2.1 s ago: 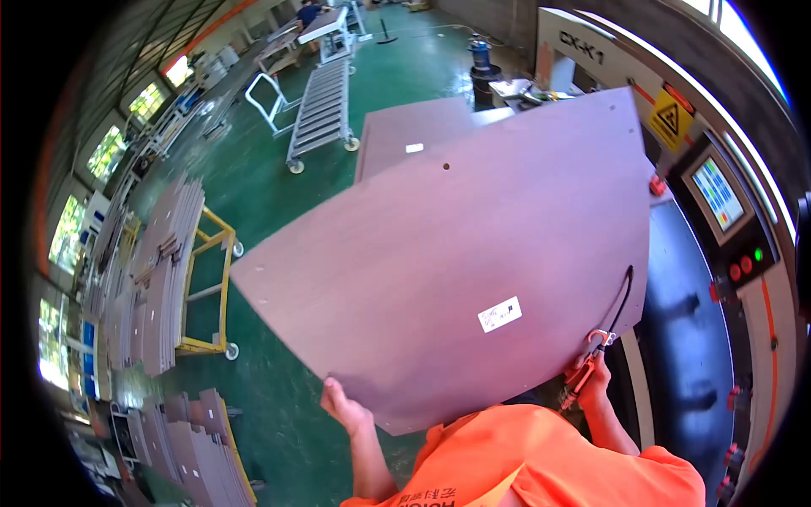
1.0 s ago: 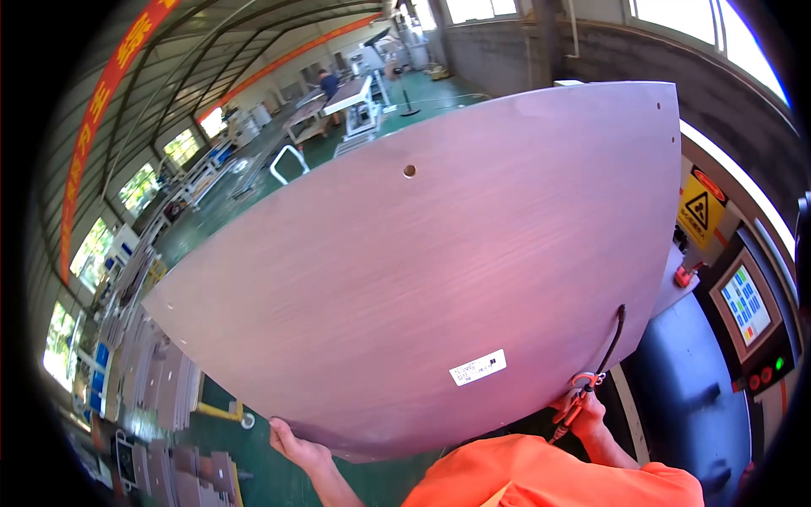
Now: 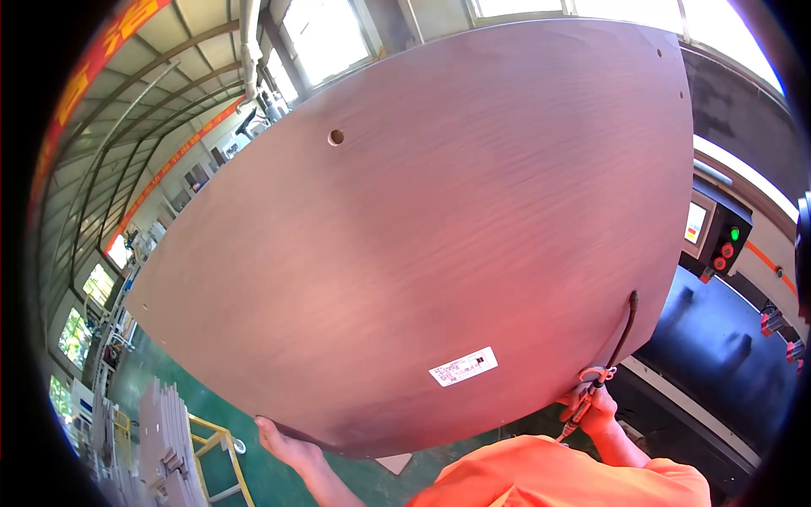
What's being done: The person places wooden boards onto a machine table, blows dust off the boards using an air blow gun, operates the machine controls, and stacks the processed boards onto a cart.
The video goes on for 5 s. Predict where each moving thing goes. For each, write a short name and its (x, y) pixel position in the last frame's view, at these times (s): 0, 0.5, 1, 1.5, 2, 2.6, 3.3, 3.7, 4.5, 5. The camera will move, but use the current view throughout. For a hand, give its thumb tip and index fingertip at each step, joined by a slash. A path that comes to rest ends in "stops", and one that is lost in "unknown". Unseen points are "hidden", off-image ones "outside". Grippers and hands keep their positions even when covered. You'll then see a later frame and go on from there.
brown wooden board with white label: (424, 247) (394, 250) (366, 264) (396, 358) (415, 410) (417, 362) (439, 342) stops
brown wooden board with round yellow-green sticker: hidden hidden hidden (552, 256) (552, 256) (552, 256) (552, 256) (552, 256) (569, 261) (649, 332)
air blow gun with hose: (593, 379) (581, 351) (568, 334) (528, 359) (493, 376) (658, 376) (667, 368) (643, 346) (655, 359) (693, 398)
left hand: (255, 421)/(259, 394) (255, 456)/(257, 430) (265, 499)/(263, 472) (322, 492)/(334, 487) (364, 494)/(373, 493) (384, 429)/(367, 428) (568, 375)/(556, 371) (552, 332)/(548, 338) (556, 326)/(552, 329) (591, 392)/(585, 390)
right hand: (598, 390)/(582, 379) (590, 363)/(568, 348) (574, 344)/(553, 338) (533, 363)/(530, 384) (487, 369)/(492, 389) (654, 373)/(647, 389) (664, 368)/(661, 384) (642, 348)/(643, 364) (653, 360)/(645, 374) (695, 398)/(683, 409)

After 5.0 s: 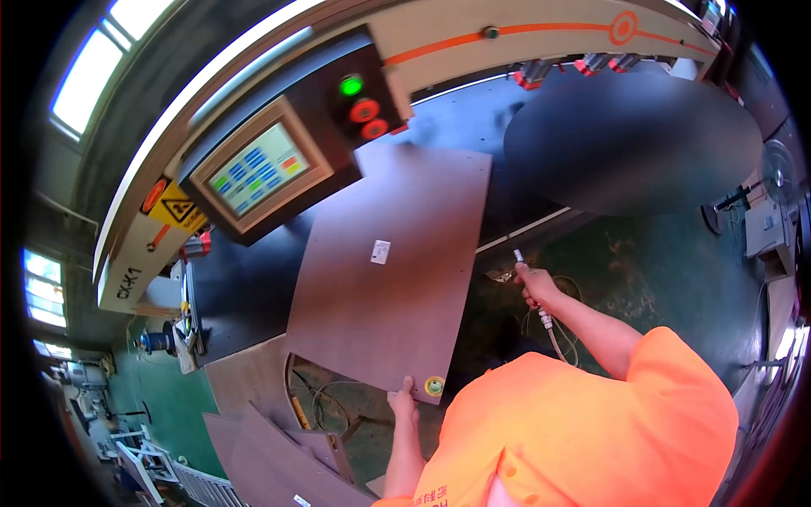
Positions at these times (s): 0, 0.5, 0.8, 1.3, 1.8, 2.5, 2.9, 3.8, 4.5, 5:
brown wooden board with white label: (289, 479) (289, 479) (289, 479) (289, 479) (289, 479) (289, 479) (289, 479) (298, 496) (259, 392) (245, 307)
brown wooden board with round yellow-green sticker: (390, 266) (484, 202) (495, 179) (491, 150) (494, 152) (492, 149) (484, 156) stops
air blow gun with hose: (520, 264) (578, 226) (585, 201) (562, 172) (533, 113) (547, 92) (587, 167) (306, 418) (299, 328) (294, 271)
left hand: (408, 376)/(404, 375) (441, 295)/(413, 284) (501, 269)/(491, 231) (471, 220)/(471, 183) (508, 203)/(498, 167) (507, 203)/(498, 165) (507, 206)/(496, 175) outside (337, 460)/(332, 472) (307, 375)/(295, 380)
right hand: (520, 264)/(520, 284) (577, 228)/(573, 225) (583, 202)/(588, 199) (560, 170)/(564, 175) (526, 115)/(539, 128) (553, 96)/(545, 117) (589, 170)/(585, 183) (308, 426)/(324, 422) (299, 336)/(293, 320) (295, 279)/(294, 258)

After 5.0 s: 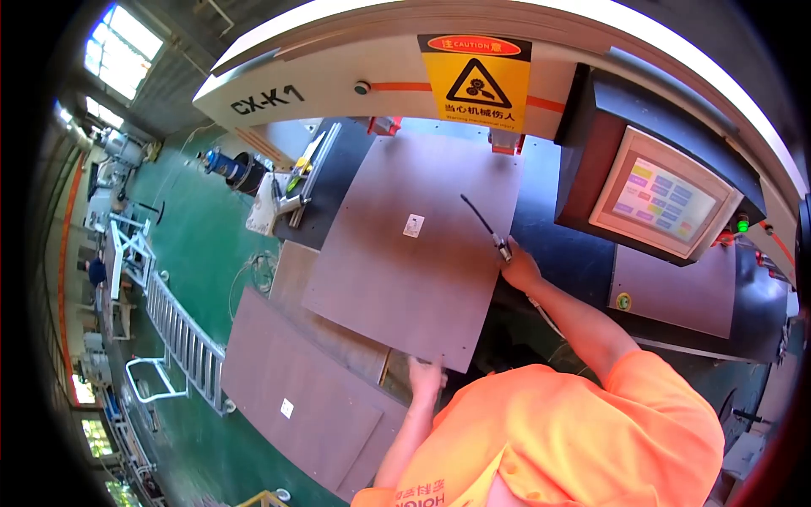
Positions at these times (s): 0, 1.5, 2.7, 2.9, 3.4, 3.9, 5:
brown wooden board with white label: (416, 241) (412, 218) (427, 222) stops
air blow gun with hose: (503, 248) (509, 274) (658, 419) (669, 419) (666, 418) (679, 415) (660, 412)
left hand: (441, 359)/(416, 350) (402, 308)/(409, 269) (484, 417)/(474, 397) (495, 413)/(485, 395) (511, 413)/(502, 393) (501, 413)/(491, 396) (503, 415)/(495, 398)
right hand: (501, 260)/(510, 236) (505, 280)/(509, 292) (658, 418)/(646, 422) (669, 421)/(656, 423) (663, 420)/(651, 425) (677, 416)/(665, 420) (658, 414)/(645, 419)

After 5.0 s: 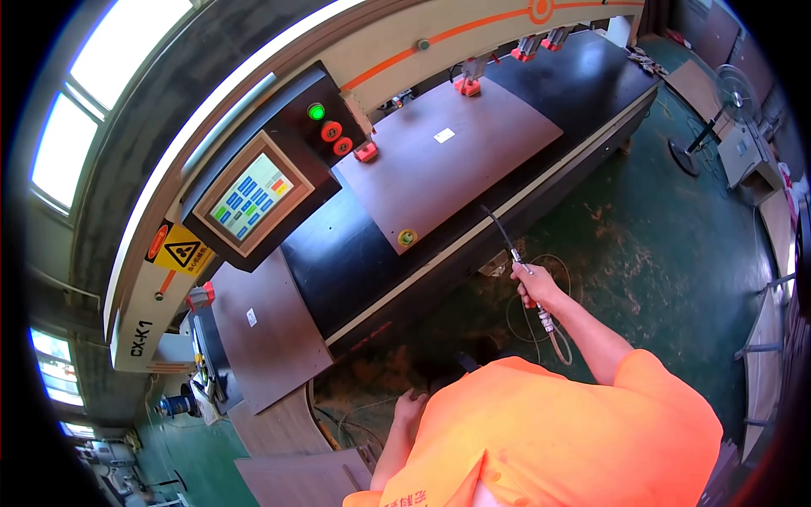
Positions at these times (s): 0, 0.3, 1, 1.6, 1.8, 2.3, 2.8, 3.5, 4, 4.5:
brown wooden board with round yellow-green sticker: (450, 156) (450, 156) (450, 156) (450, 156) (450, 156) (450, 156) (450, 156) (452, 149) (504, 155) (497, 175)
air blow gun with hose: (518, 261) (508, 267) (500, 259) (489, 264) (487, 253) (463, 258) (448, 270) (566, 265) (575, 232) (558, 213)
left hand: (425, 394)/(413, 388) (425, 394)/(413, 388) (424, 393)/(413, 387) (421, 391)/(411, 387) (383, 377)/(377, 373) (183, 305)/(174, 304) (178, 302)/(167, 298) (419, 243)/(403, 229) (479, 249)/(468, 235) (427, 205)/(413, 209)
right hand: (516, 265)/(515, 280) (508, 272)/(507, 287) (497, 263)/(498, 279) (486, 269)/(487, 283) (485, 258)/(485, 271) (459, 263)/(459, 276) (443, 275)/(447, 288) (564, 270)/(565, 288) (571, 231)/(572, 247) (559, 214)/(558, 217)

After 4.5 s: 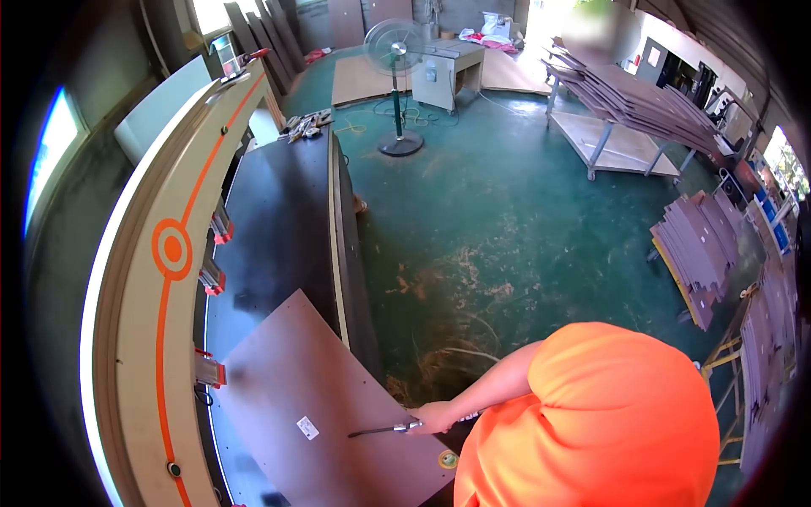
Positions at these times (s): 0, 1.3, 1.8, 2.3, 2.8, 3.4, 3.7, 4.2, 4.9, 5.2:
brown wooden board with round yellow-green sticker: (327, 418) (318, 437) (308, 449) (295, 451) (295, 441) (290, 445) (292, 455) stops
air blow gun with hose: (408, 426) (389, 327) (355, 361) (344, 369) (334, 369) (371, 361) (396, 417) outside outside outside
left hand: (334, 505)/outside (416, 421)/(390, 428) (375, 463)/(338, 465) (348, 459)/(314, 462) (346, 448)/(309, 451) (356, 441)/(320, 448) (461, 461)/(439, 474) (582, 471)/(588, 470) unknown
right hand: (412, 432)/(410, 422) (393, 334)/(402, 334) (357, 368)/(366, 366) (347, 374)/(357, 376) (337, 371)/(347, 373) (375, 361)/(386, 365) (405, 417)/(417, 415) outside/(458, 503) outside/(464, 503) outside

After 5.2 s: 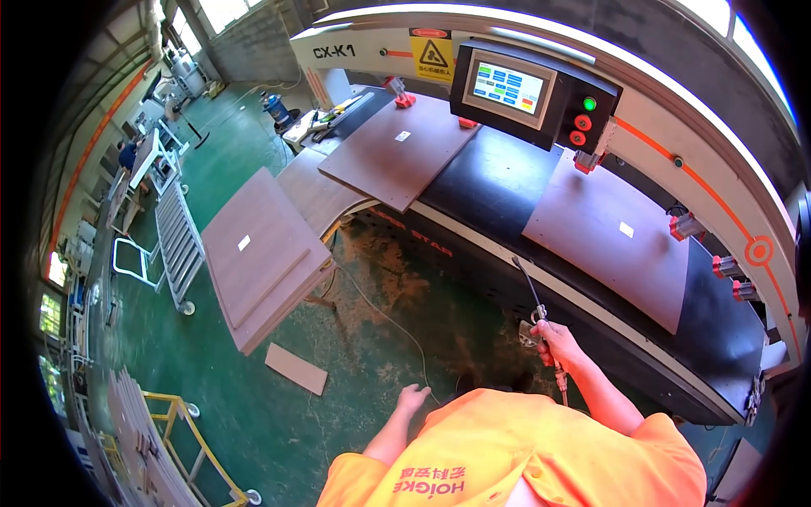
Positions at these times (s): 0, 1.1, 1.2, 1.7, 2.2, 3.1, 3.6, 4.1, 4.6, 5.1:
brown wooden board with white label: (399, 147) (399, 147) (399, 147) (399, 147) (399, 147) (399, 147) (392, 144) (345, 186) (352, 167) (378, 147)
air blow gun with hose: (541, 316) (529, 316) (526, 317) (551, 300) (549, 264) (644, 215) (470, 196) (483, 189) (461, 205) (415, 222)
left hand: (428, 388)/(417, 386) (416, 392)/(407, 390) (415, 394)/(405, 393) (422, 380)/(410, 378) (429, 351)/(418, 350) (394, 215)/(394, 223) (388, 213)/(386, 214) (265, 242)/(266, 244) (254, 182)/(259, 181) (350, 211)/(353, 210)
right hand: (542, 321)/(536, 334) (527, 322)/(521, 335) (526, 324)/(520, 337) (549, 305)/(541, 317) (549, 270)/(541, 282) (642, 212)/(629, 220) (462, 198)/(467, 212) (474, 193)/(484, 201) (451, 205)/(447, 215) (403, 226)/(399, 238)

